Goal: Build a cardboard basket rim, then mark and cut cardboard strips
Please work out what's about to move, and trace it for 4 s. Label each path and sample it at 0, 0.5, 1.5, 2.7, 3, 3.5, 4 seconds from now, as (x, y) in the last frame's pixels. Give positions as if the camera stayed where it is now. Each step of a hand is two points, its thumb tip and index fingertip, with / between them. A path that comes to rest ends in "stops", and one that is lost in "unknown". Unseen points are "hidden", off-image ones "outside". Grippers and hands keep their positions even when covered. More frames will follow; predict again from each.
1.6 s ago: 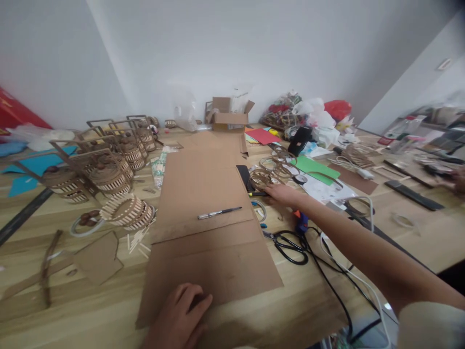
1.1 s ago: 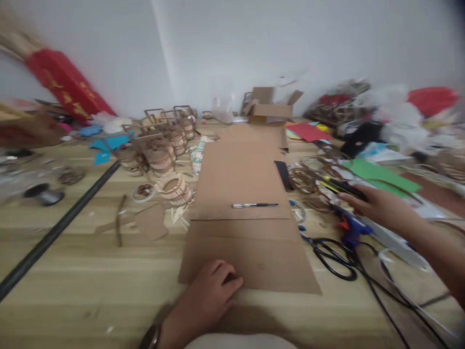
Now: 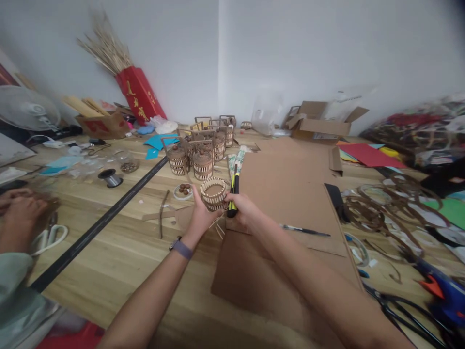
yellow and black utility knife: (262, 208) (232, 194) (223, 221) (341, 233) (347, 251) (343, 262) (354, 273)
unfinished open stick and cardboard basket: (214, 194) (209, 193) (191, 229) (187, 234) stops
left hand: (224, 209)/(191, 184) (222, 206)/(190, 179) (202, 242)/(174, 217) (221, 298)/(223, 262) (227, 302)/(234, 276) (227, 300)/(232, 278) (230, 303)/(226, 277)

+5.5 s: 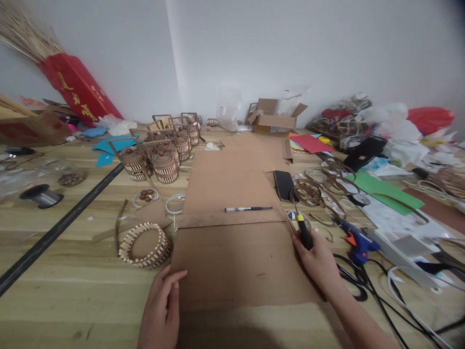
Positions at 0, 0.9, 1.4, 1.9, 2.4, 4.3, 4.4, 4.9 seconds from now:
yellow and black utility knife: (302, 227) (307, 227) (288, 274) (293, 291) (259, 283) hidden (299, 277) (300, 280)
large creased cardboard sheet: (234, 215) (227, 217) (227, 208) stops
left hand: (174, 281)/(183, 274) (207, 299)/(208, 279) (211, 286)/(212, 266) (216, 275)/(214, 258) (241, 256)/(242, 233) (242, 258)/(247, 241) stops
right hand: (293, 234)/(296, 237) (299, 235)/(302, 237) (281, 273)/(277, 265) (289, 298)/(275, 277) (251, 286)/(247, 277) unknown

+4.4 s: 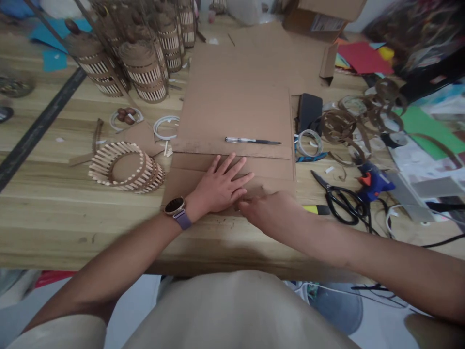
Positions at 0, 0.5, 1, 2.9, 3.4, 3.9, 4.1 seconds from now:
yellow and black utility knife: (307, 208) (306, 211) (309, 216) hidden (319, 208) hidden hidden

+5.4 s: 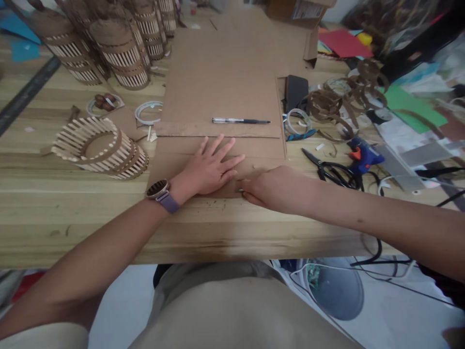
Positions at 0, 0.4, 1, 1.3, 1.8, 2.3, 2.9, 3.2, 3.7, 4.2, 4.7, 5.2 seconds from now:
yellow and black utility knife: hidden hidden hidden hidden hidden (346, 187) (360, 187) (367, 186) (290, 194) (273, 193) (254, 192) (333, 182)
right hand: (248, 191)/(245, 189) (247, 191)/(245, 190) (253, 191)/(247, 189) (259, 189)/(248, 190) (263, 190)/(251, 190) (271, 190)/(262, 193) unknown

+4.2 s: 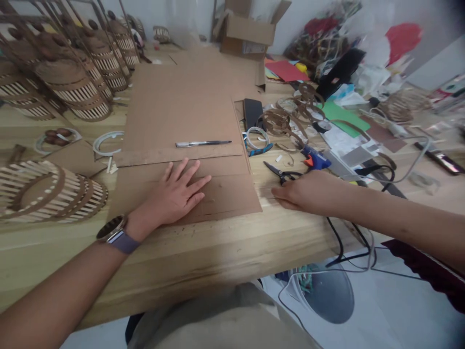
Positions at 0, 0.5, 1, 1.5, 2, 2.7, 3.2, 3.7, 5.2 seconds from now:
yellow and black utility knife: (242, 208) (224, 210) (287, 191) (311, 189) (271, 198) (226, 209) (220, 210) hidden (239, 208)
right hand: (276, 198)/(277, 199) (228, 209)/(226, 205) (235, 205)/(222, 207) (256, 201)/(247, 205) (273, 202)/(265, 203) (228, 208)/(227, 202) (224, 210)/(222, 206) (232, 206)/(218, 207) (242, 208)/(240, 201)

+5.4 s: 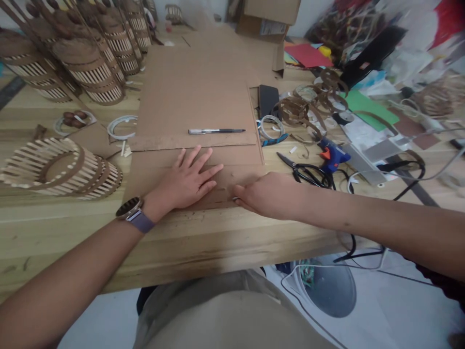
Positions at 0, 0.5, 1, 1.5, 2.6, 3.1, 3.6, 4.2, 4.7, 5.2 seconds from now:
yellow and black utility knife: (236, 200) (271, 192) (318, 181) hidden hidden hidden (302, 186) (275, 191) (221, 200) (212, 203)
large creased cardboard sheet: (195, 128) (195, 128) (195, 128) (195, 128) (195, 128) (195, 128) (195, 128) (205, 129) stops
right hand: (239, 199)/(239, 194) (241, 196)/(230, 198) (259, 193)/(246, 199) (291, 193)/(285, 197) (225, 199)/(218, 197) (226, 200)/(213, 199) (249, 196)/(232, 198) (266, 193)/(261, 188) (220, 201)/(226, 197) (221, 201)/(220, 201)

